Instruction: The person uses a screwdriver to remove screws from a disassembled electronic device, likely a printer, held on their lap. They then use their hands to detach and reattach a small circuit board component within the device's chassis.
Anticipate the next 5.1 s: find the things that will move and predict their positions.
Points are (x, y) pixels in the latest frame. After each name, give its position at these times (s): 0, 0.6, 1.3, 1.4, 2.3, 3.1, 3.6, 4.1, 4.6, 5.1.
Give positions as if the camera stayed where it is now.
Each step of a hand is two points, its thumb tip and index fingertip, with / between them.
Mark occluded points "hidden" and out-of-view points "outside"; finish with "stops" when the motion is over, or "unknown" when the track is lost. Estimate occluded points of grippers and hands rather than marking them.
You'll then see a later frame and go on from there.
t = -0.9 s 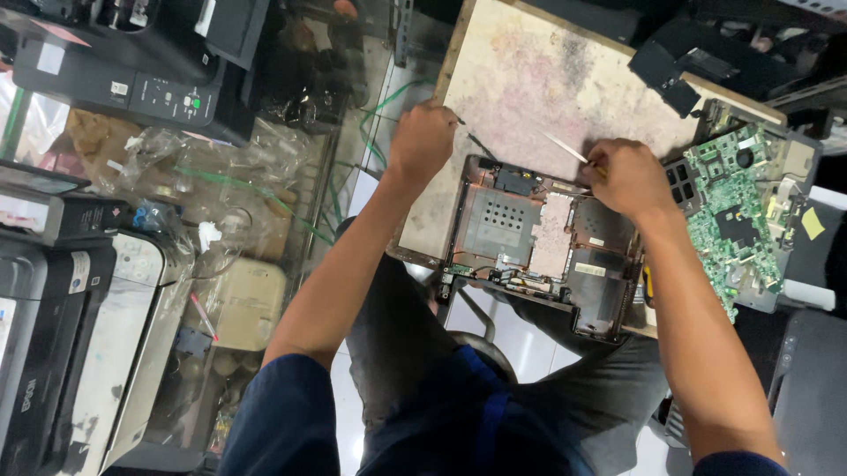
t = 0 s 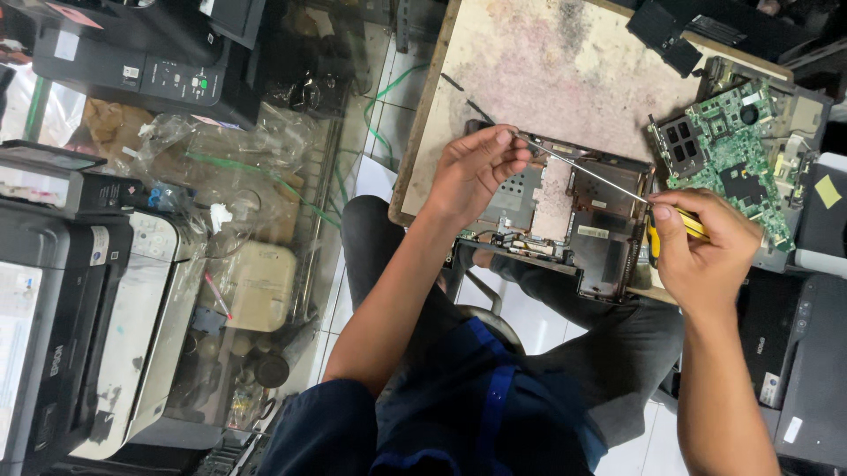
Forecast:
long screwdriver with yellow and black handle: (625, 192) (619, 206) (599, 205) (601, 204) (663, 223) (598, 236) (565, 238) (558, 236) stops
left hand: (504, 140)/(517, 134) (501, 156)/(510, 147) (490, 174)/(492, 164) (492, 176)/(495, 164) (526, 213)/(537, 185) (442, 217)/(438, 196) (470, 243)/(464, 227) stops
right hand: (662, 200)/(654, 202) (670, 220)/(690, 215) (648, 211)/(640, 214) (649, 212)/(641, 212) (734, 226)/(727, 233) (629, 228)/(628, 233) (591, 232)/(594, 234) (582, 231)/(586, 230) (573, 231)/(580, 230) (571, 230)/(578, 229)

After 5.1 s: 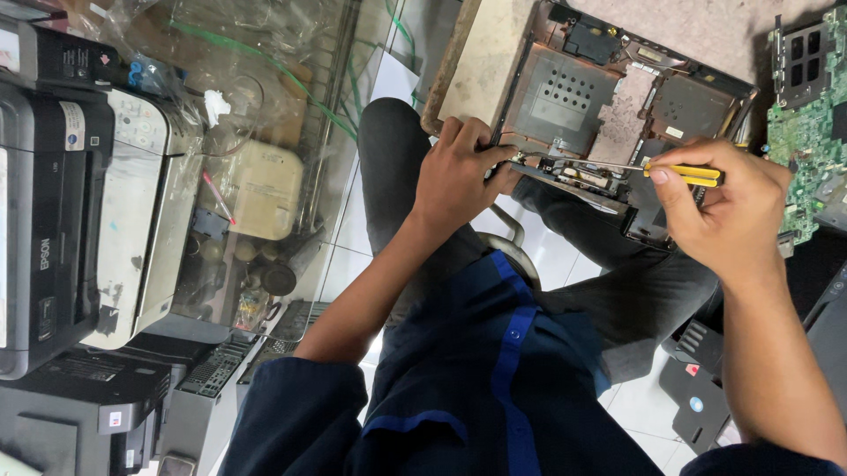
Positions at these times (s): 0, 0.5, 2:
long screwdriver with yellow and black handle: (627, 167) (621, 168) (597, 152)
right hand: (656, 163)/(664, 163) (648, 163)/(655, 163) (604, 152)/(626, 149)

